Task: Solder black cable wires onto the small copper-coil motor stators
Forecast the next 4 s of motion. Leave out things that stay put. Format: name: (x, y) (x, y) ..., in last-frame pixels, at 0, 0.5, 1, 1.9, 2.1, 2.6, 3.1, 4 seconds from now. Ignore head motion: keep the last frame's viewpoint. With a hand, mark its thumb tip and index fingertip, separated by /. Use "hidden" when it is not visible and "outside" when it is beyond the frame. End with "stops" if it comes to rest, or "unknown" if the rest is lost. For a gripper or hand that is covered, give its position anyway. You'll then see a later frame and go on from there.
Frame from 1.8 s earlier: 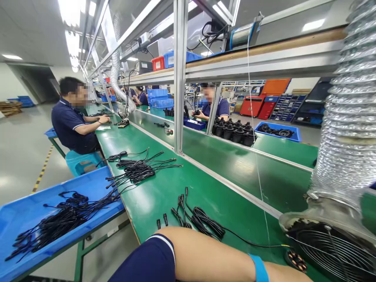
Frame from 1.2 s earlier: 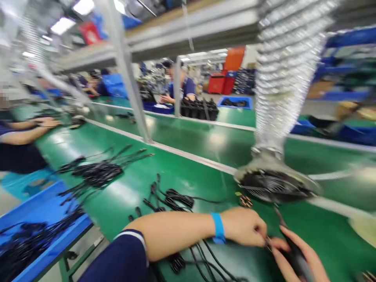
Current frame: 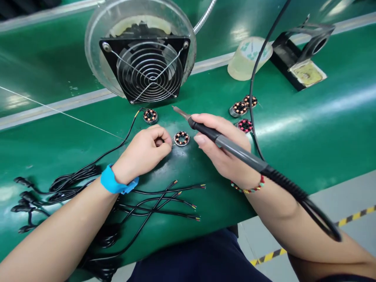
soldering iron: (232, 147) (256, 152) (254, 152) (231, 154) (214, 156) (196, 148) (190, 152) (191, 151)
black bundled cable: (73, 193) (69, 194) (67, 195) (66, 195) (64, 196) (60, 197) (64, 192) (61, 195)
left hand: (167, 144)/(169, 147) (169, 144)/(171, 147) (169, 144)/(171, 147) (170, 144)/(172, 146) (170, 145)/(171, 146) (168, 144)/(168, 142) (176, 142)/(169, 143) (178, 140)/(169, 145)
right hand: (196, 137)/(190, 122) (209, 138)/(206, 148) (211, 138)/(210, 146) (191, 142)/(188, 123) (188, 138)/(180, 122) (189, 139)/(175, 124) (181, 148)/(171, 127) (182, 146)/(173, 124)

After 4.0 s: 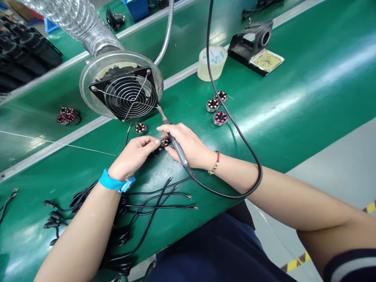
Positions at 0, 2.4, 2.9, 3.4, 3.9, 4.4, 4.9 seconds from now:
soldering iron: (178, 150) hidden hidden hidden (317, 67) (292, 83) (262, 84)
copper-coil stator: (166, 142) hidden (148, 135) (148, 135) (148, 135) (148, 135) (143, 130)
bunch of copper-coil stators: (69, 116) hidden hidden hidden (223, 112) (225, 106) (225, 106)
black bundled cable: (79, 208) (116, 193) (116, 193) hidden hidden hidden hidden
left hand: (164, 143)/(159, 149) (26, 123)/(21, 125) unknown

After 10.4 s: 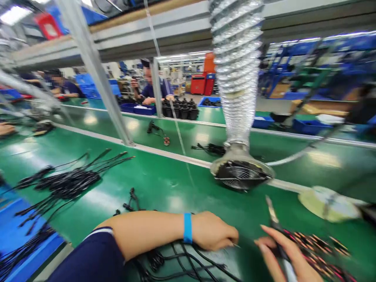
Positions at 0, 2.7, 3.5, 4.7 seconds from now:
soldering iron: hidden outside outside (273, 250)
pink copper-coil stator: hidden (289, 242) (289, 242) (259, 230)
black bundled cable: hidden (170, 209) (170, 209) (180, 199)
left hand: (230, 247)/(231, 248) (209, 230)/(210, 231) (196, 209)/(203, 199) (231, 231)/(225, 238)

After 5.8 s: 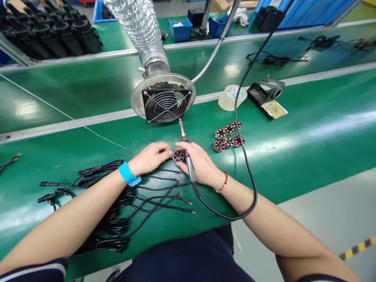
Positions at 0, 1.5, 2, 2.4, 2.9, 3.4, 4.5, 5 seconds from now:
soldering iron: (189, 161) (201, 157) (201, 158) (199, 159) (197, 161) (210, 162) (228, 163) (228, 164)
black bundled cable: (99, 172) (106, 171) (110, 169) (110, 167) (108, 167) (106, 167) (120, 161) (122, 160)
left hand: (175, 152)/(170, 159) (173, 159)/(171, 161) (176, 158)/(176, 162) (180, 157)/(171, 170) (182, 162)/(177, 170) (172, 155)/(172, 157) stops
right hand: (178, 162)/(174, 145) (191, 155)/(185, 139) (184, 156)/(186, 139) (182, 158)/(185, 140) (182, 160)/(184, 147) (192, 153)/(188, 139) (197, 153)/(196, 155) (197, 154)/(197, 156)

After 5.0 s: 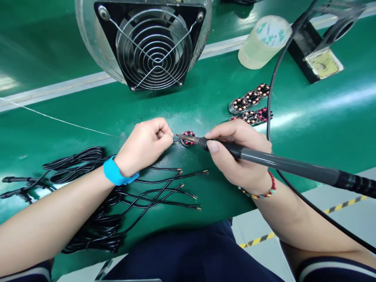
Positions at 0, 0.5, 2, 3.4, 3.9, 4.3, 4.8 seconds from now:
soldering iron: (267, 160) (239, 153) (200, 145) (288, 149) (288, 149) (289, 152) (209, 150)
pink copper-coil stator: (188, 139) (188, 139) hidden (195, 141) (195, 141) (195, 141) (189, 140)
black bundled cable: (75, 160) (76, 160) (63, 168) (79, 162) (81, 161) (81, 161) (76, 163)
right hand: (208, 140)/(208, 143) (194, 140)/(191, 117) (182, 139)/(179, 116) (224, 136)/(217, 143) (226, 136)/(215, 139) (226, 133)/(220, 138) (188, 137)/(179, 122)

